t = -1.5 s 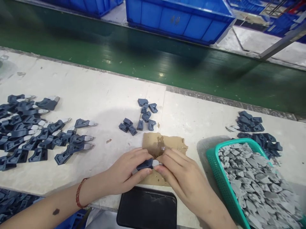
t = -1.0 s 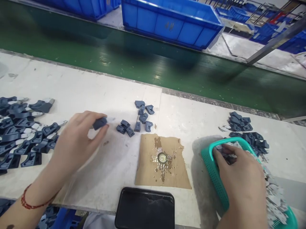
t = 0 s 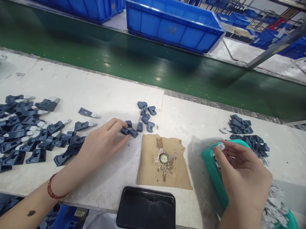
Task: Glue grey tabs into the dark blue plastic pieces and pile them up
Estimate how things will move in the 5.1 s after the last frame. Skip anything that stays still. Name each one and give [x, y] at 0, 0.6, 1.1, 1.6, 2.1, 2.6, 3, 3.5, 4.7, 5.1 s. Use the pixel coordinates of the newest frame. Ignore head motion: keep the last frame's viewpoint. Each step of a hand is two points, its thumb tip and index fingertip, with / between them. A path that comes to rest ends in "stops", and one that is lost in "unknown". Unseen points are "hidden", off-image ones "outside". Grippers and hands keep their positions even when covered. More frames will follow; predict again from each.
dark blue plastic piece: [125, 131] [143, 148] [150, 151] [148, 150] [150, 153] [151, 160] [148, 156] [148, 155] [149, 158] [149, 158]
grey tab: [220, 147] [176, 156] [173, 156] [170, 159] [169, 160] [170, 160] [177, 160] [176, 158] [157, 157] [157, 158]
left hand: [127, 134]/[125, 129] [145, 149]/[145, 144] [156, 150]/[153, 149] [155, 155]/[154, 148] [154, 156]/[158, 147] [156, 163]/[155, 154] [156, 163]/[154, 156] [152, 158]/[160, 157] [151, 160]/[158, 154] [151, 161]/[157, 154]
right hand: [215, 146]/[220, 143] [176, 158]/[175, 153] [174, 160]/[172, 155] [172, 163]/[169, 159] [171, 165]/[169, 164] [173, 164]/[172, 163] [178, 163]/[181, 160] [177, 160]/[180, 157] [159, 152]/[164, 162] [157, 154]/[162, 164]

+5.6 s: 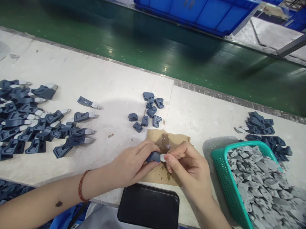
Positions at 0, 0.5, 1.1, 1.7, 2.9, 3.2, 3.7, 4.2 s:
dark blue plastic piece: [153, 157] [153, 162] [157, 161] [155, 163] [97, 111] stops
grey tab: [163, 158] [162, 163] [168, 160] [165, 165] [119, 119] [107, 108] stops
dark blue plastic piece: [133, 117] [133, 117] [133, 117] [133, 117] [133, 117] [131, 121] [143, 140] [149, 150]
left hand: [158, 162]/[160, 156] [161, 163]/[158, 169] [162, 169]/[162, 161] [167, 162]/[155, 173] [128, 122]/[133, 109] [130, 121]/[136, 120] [142, 142]/[150, 139] [150, 154]/[158, 149]
right hand: [165, 154]/[170, 162] [164, 157]/[168, 173] [169, 149]/[180, 174] [168, 157]/[165, 174] [229, 152]/[226, 152] [227, 153]/[226, 155] [229, 157]/[225, 155] unknown

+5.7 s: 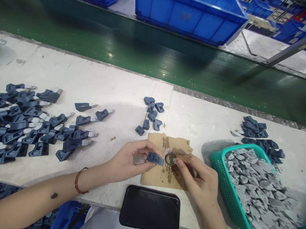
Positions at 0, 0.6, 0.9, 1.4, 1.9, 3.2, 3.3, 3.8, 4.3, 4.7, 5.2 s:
dark blue plastic piece: [155, 159] [156, 160] [156, 160] [156, 165] [156, 164] [150, 172] [150, 178] [111, 110] [118, 112] stops
grey tab: [175, 160] [177, 164] [177, 167] [170, 167] [167, 167] [162, 173] [163, 181] [116, 111] [117, 105] stops
dark blue plastic piece: [140, 130] [140, 130] [140, 130] [140, 130] [140, 130] [140, 130] [140, 130] [140, 130] [141, 134] [138, 136] [142, 143]
left hand: [157, 165]/[161, 158] [161, 163]/[161, 160] [162, 159]/[161, 166] [162, 160]/[155, 173] [162, 159]/[152, 172] [159, 182]/[149, 180] [159, 185]/[150, 179] [114, 112]/[114, 107] [137, 136]/[142, 130] [136, 136]/[142, 132] [140, 143]/[145, 144]
right hand: [178, 161]/[176, 164] [176, 166]/[176, 159] [175, 170]/[177, 166] [169, 170]/[170, 167] [168, 170]/[167, 168] [161, 176]/[160, 184] [164, 181]/[162, 186] [228, 161]/[228, 154] [227, 160]/[221, 160] [228, 164]/[220, 164] [227, 169]/[222, 164]

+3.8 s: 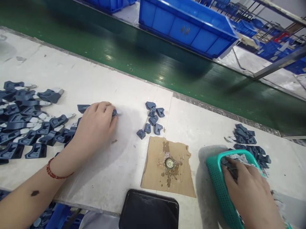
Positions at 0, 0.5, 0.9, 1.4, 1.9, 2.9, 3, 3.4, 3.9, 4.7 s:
dark blue plastic piece: [114, 113] [121, 116] stops
grey tab: [119, 114] [120, 108] stops
dark blue plastic piece: [141, 134] [142, 138] [140, 140] [144, 147] [147, 150] [153, 159] [153, 160] [154, 160] [155, 163] [153, 163]
grey tab: hidden hidden hidden hidden [225, 170] [196, 164] [192, 164] [187, 160] [180, 166] [173, 166]
left hand: [118, 115]/[117, 110] [139, 139]/[144, 134] [138, 140]/[144, 136] [142, 146]/[147, 148] [147, 151]/[153, 153] [157, 163]/[161, 165] [157, 164]/[162, 165] [157, 164]/[162, 166] [159, 169]/[164, 169] [161, 173]/[160, 172]
right hand: [223, 166]/[223, 159] [222, 165]/[216, 164] [223, 169]/[216, 168] [222, 173]/[217, 169] [228, 169]/[220, 168] [196, 164]/[192, 156] [192, 164]/[188, 158] [187, 162]/[185, 159] [181, 164]/[181, 167] [175, 168]/[172, 171]

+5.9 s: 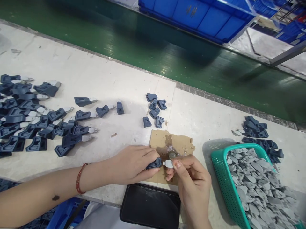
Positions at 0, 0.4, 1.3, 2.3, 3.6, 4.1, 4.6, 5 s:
dark blue plastic piece: [154, 163] [153, 162] [151, 170] hidden [106, 109] stops
grey tab: [168, 164] [164, 162] [161, 168] hidden [114, 115] stops
dark blue plastic piece: [147, 122] [147, 122] [147, 122] [147, 122] [151, 145] [153, 147] [153, 151] [154, 153]
grey tab: hidden hidden hidden hidden [187, 156] [180, 159] [176, 156] [176, 156]
left hand: [162, 172]/[153, 169] [161, 171]/[152, 170] [159, 181]/[146, 175] [132, 120]/[136, 114] [153, 148]/[158, 144] [154, 152]/[159, 149] [155, 155]/[160, 153] [155, 157]/[161, 154]
right hand: [173, 161]/[172, 168] [169, 160]/[166, 167] [164, 169]/[164, 182] [225, 156]/[221, 154] [188, 156]/[183, 151] [184, 155]/[185, 167] [177, 153]/[182, 167] [178, 152]/[183, 169]

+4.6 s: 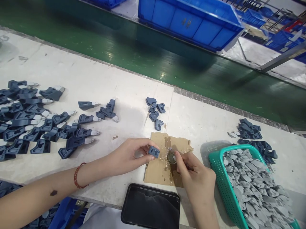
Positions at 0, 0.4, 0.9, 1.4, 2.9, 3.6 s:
grey tab: [175, 157] [175, 157] [181, 160] [175, 160] [167, 159] [165, 159]
left hand: [155, 156]/[160, 154] [155, 158]/[161, 155] [156, 160]/[161, 156] [158, 159]/[162, 156] [161, 163]/[156, 154] [160, 161]/[157, 155]
right hand: [176, 154]/[181, 169] [177, 154]/[182, 170] [183, 149]/[188, 166] [179, 150]/[182, 166] [171, 148]/[172, 166] [172, 150]/[167, 164]

